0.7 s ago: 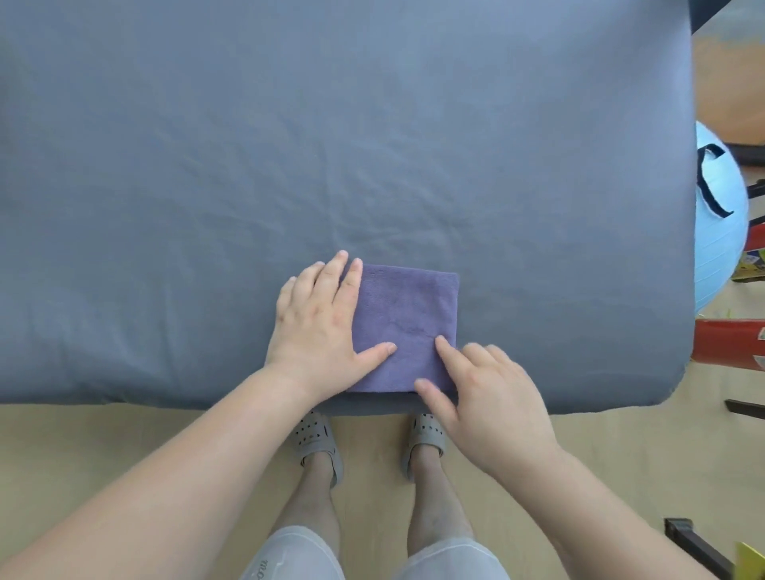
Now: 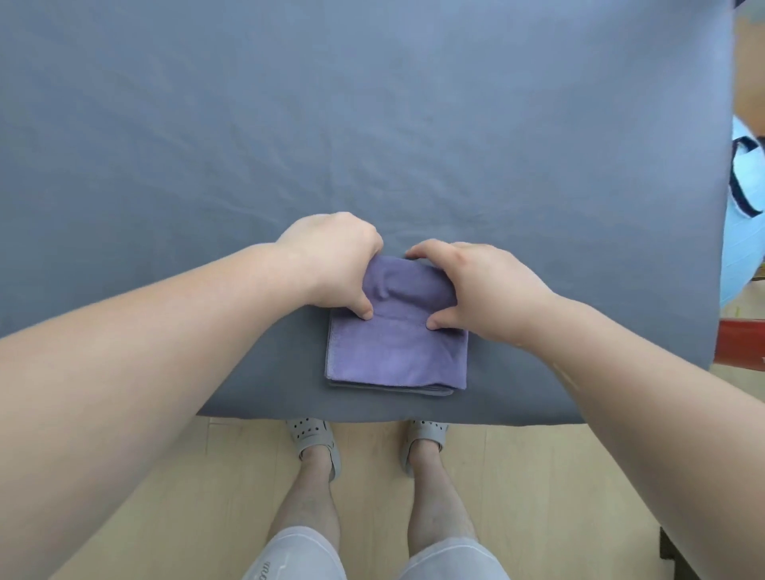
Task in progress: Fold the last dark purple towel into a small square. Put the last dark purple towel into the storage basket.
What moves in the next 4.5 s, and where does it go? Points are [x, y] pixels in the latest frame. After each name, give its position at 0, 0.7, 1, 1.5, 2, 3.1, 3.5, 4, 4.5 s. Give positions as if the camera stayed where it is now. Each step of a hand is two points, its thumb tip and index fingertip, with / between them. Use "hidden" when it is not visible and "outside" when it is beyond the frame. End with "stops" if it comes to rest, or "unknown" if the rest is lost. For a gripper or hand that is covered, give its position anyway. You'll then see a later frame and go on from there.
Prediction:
dark purple towel: [397, 323] [411, 265] [415, 259] [412, 256] [403, 256] [580, 568] hidden hidden hidden
left hand: [373, 309]/[355, 267] [398, 329]/[380, 251] [402, 286]/[378, 223] [399, 252]/[391, 194] [394, 251]/[385, 197] [304, 538]/[268, 345] unknown
right hand: [427, 322]/[409, 255] [428, 329]/[448, 255] [416, 330]/[445, 249] [411, 274]/[431, 227] [405, 228]/[421, 174] unknown

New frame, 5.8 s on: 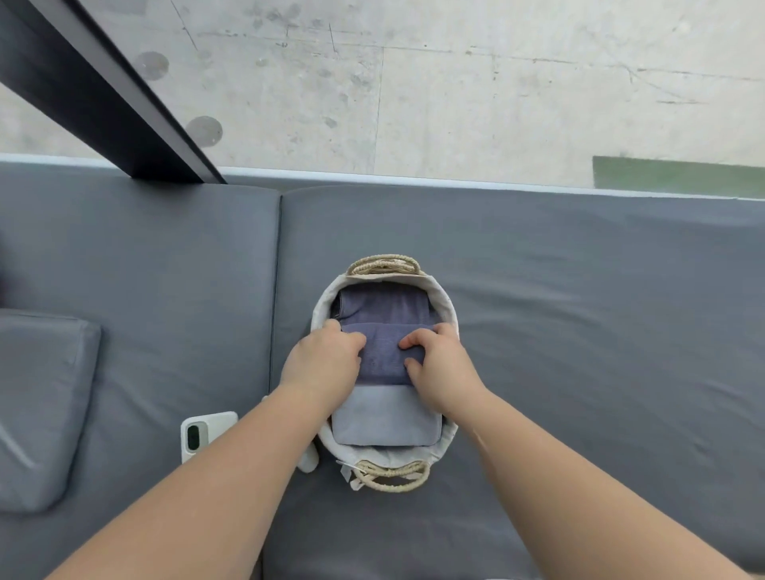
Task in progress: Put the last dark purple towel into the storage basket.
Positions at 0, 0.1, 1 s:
left hand: [355, 348]/[355, 348] [353, 349]/[355, 354] [369, 440]/[367, 365]
right hand: [411, 359]/[400, 344] [412, 363]/[401, 348] [429, 419]/[424, 371]

